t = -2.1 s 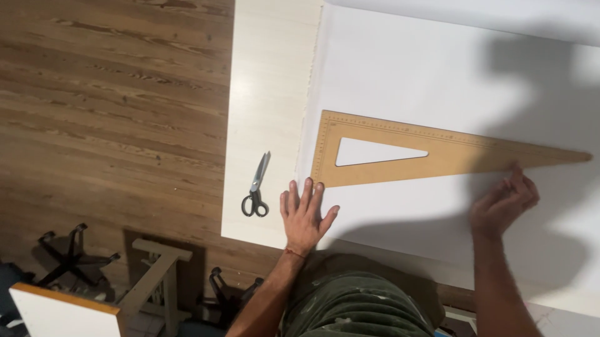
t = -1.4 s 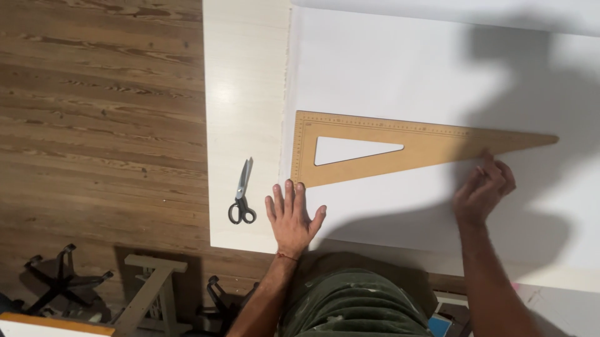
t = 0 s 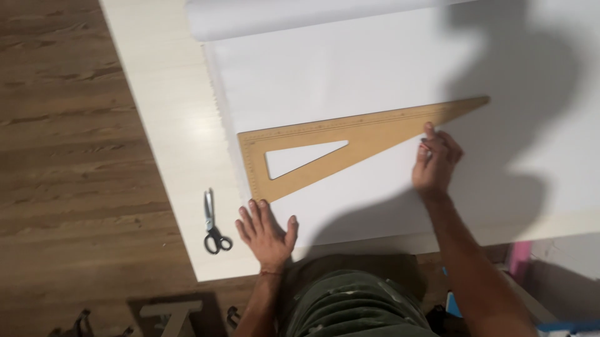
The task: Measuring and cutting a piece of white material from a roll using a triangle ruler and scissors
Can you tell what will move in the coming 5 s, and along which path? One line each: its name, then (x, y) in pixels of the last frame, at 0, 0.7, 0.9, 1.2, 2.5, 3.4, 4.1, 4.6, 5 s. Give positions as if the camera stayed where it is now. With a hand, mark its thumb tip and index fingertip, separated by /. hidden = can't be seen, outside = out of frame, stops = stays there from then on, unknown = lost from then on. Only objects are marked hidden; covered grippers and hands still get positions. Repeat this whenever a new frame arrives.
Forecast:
wooden triangle ruler: (359, 139) (359, 145) (364, 153) (359, 147) (356, 141) (354, 142) (352, 148) stops
red tailor's chalk: (424, 143) hidden hidden hidden hidden hidden (372, 130) (378, 142) (380, 141)
left hand: (294, 217)/(263, 201) (295, 220)/(266, 207) (291, 222)/(272, 215) (277, 220)/(271, 205) (296, 208)/(257, 195) (294, 209)/(257, 195) (335, 216)/(319, 190) (326, 202)/(300, 174) (326, 200)/(300, 174)
right hand: (421, 146)/(422, 145) (429, 148)/(430, 146) (434, 149)/(435, 147) (423, 146)/(425, 138) (425, 151)/(428, 138) (424, 150)/(425, 134) (374, 132)/(373, 128) (382, 143)/(379, 141) (383, 142)/(380, 138)

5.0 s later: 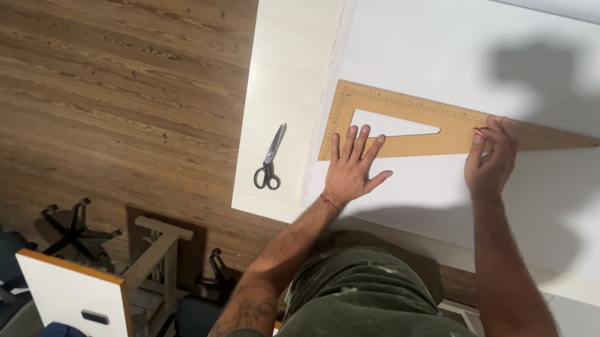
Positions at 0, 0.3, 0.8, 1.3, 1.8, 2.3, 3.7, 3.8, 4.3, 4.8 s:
wooden triangle ruler: (450, 132) (452, 131) (443, 129) (444, 128) (444, 127) (444, 125) (443, 131) (457, 132) (514, 164) (550, 157)
red tailor's chalk: (480, 134) (486, 130) (472, 135) (473, 133) (473, 135) (444, 92) (336, 111) (408, 128) (513, 186) (545, 181)
left hand: (393, 172)/(382, 136) (394, 171)/(389, 139) (393, 166)/(384, 135) (391, 164)/(383, 134) (391, 164)/(385, 134) (390, 160)/(385, 134) (374, 168)/(374, 142) (385, 163)/(384, 139) (453, 207)/(452, 178) (488, 203)/(491, 171)
right hand: (483, 135)/(482, 131) (488, 131)/(488, 127) (469, 136)/(471, 134) (470, 134)/(472, 132) (469, 137)/(472, 135) (443, 94)/(441, 84) (342, 111)/(339, 103) (409, 126)/(409, 126) (514, 189)/(516, 188) (545, 185)/(548, 182)

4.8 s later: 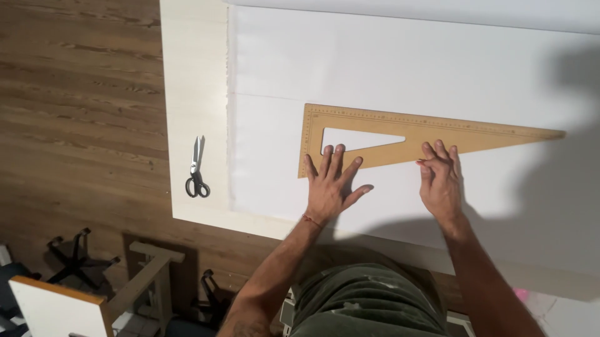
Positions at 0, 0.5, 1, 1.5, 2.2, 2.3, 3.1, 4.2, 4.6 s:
wooden triangle ruler: (415, 139) (417, 135) (416, 134) (419, 133) (420, 132) (419, 130) (412, 137) (495, 166) (546, 163)
red tailor's chalk: (421, 163) (421, 161) (421, 159) (424, 158) (439, 107) (438, 106) (313, 101) (529, 200) (543, 198)
left hand: (372, 188)/(363, 157) (371, 183)/(363, 151) (370, 181)/(361, 149) (373, 177)/(365, 147) (373, 177)/(366, 148) (372, 176)/(365, 147) (364, 185)/(355, 161) (442, 207)/(442, 189) (481, 196)/(483, 185)
right hand: (420, 166)/(424, 164) (421, 163)/(424, 162) (419, 162)/(423, 162) (423, 160)/(426, 160) (443, 111)/(440, 108) (442, 109)/(440, 106) (319, 105)/(315, 102) (534, 203)/(530, 200) (545, 201)/(542, 197)

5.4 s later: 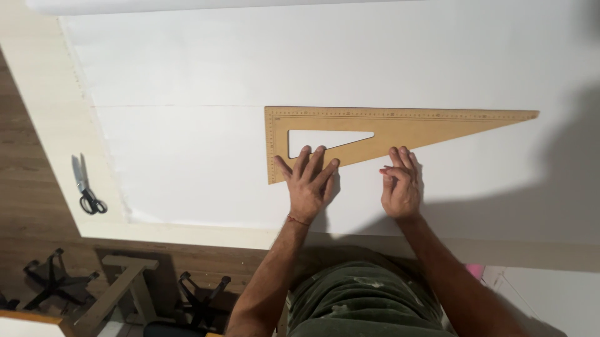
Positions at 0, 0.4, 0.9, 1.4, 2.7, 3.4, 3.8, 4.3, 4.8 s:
wooden triangle ruler: (384, 134) (385, 134) (386, 135) (383, 136) (385, 145) (470, 201) (453, 234) (435, 223) (430, 225)
red tailor's chalk: (383, 171) (415, 160) (487, 110) (406, 110) (418, 207) (444, 269) (459, 301) (438, 281) (527, 221)
left hand: (334, 172)/(340, 162) (334, 174)/(340, 165) (335, 172)/(341, 164) (333, 175)/(338, 165) (339, 182)/(339, 170) (408, 229)/(415, 219) (392, 264)/(401, 254) (382, 253)/(389, 243) (379, 255)/(385, 248)
right hand: (384, 175)/(388, 173) (419, 166)/(419, 164) (494, 112)/(486, 109) (411, 110)/(406, 109) (419, 216)/(419, 213) (441, 270)/(443, 266) (458, 304)/(458, 299) (438, 284)/(439, 282) (528, 220)/(527, 218)

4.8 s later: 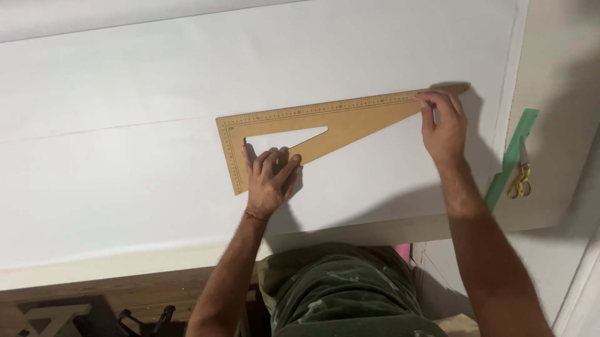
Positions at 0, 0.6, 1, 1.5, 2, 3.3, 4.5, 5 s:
wooden triangle ruler: (337, 125) (341, 132) (327, 138) (329, 146) (340, 147) (369, 145) (364, 159) (367, 202)
red tailor's chalk: (419, 98) (418, 95) (371, 101) (247, 122) (330, 157) (463, 100) (379, 126) (254, 172)
left hand: (298, 167)/(301, 157) (307, 172)/(306, 162) (300, 172)/(301, 162) (301, 179)/(298, 169) (305, 178)/(305, 167) (336, 183)/(333, 177) (335, 192)/(335, 187) (329, 222)/(326, 209)
right hand: (420, 98)/(418, 95) (423, 95)/(418, 94) (376, 103)/(369, 101) (255, 127)/(246, 125) (333, 162)/(330, 160) (476, 102)/(465, 98) (386, 128)/(376, 125) (262, 180)/(247, 174)

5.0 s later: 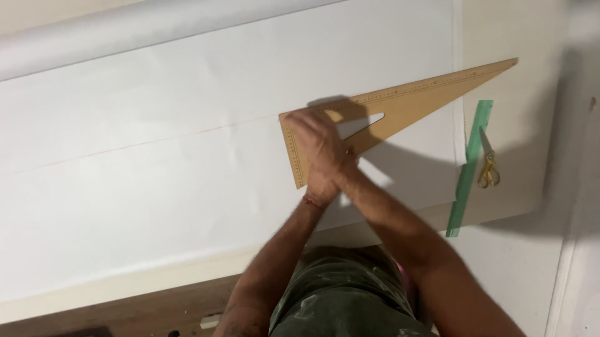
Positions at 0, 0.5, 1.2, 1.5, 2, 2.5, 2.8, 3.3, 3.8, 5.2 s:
wooden triangle ruler: (393, 111) (523, 73) (523, 73) (523, 73) (523, 73) outside (507, 131) (332, 228) (308, 250) (244, 219)
red tailor's chalk: (287, 117) (450, 159) (483, 115) (480, 114) (499, 118) (480, 118) (410, 170) (291, 258) (341, 177) (337, 177)
white fabric on a roll: (206, 126) (206, 126) (260, 115) (268, 129) (300, 139) (395, 152) stops
left hand: (353, 161)/(350, 149) (270, 175)/(229, 158) (257, 212)/(206, 215) (255, 215)/(203, 222) (256, 218)/(205, 225) (287, 214)/(254, 205) (271, 244)/(251, 243) (268, 295)/(238, 300) (241, 328)/outside (121, 204)/(129, 196)
right hand: (293, 125)/(282, 118) (451, 164)/(452, 161) (483, 115)/(486, 113) (481, 116)/(483, 113) (498, 119)/(501, 118) (485, 121)/(486, 114) (400, 142)/(395, 135) (295, 258)/(290, 256) (346, 180)/(342, 175) (342, 182)/(344, 176)

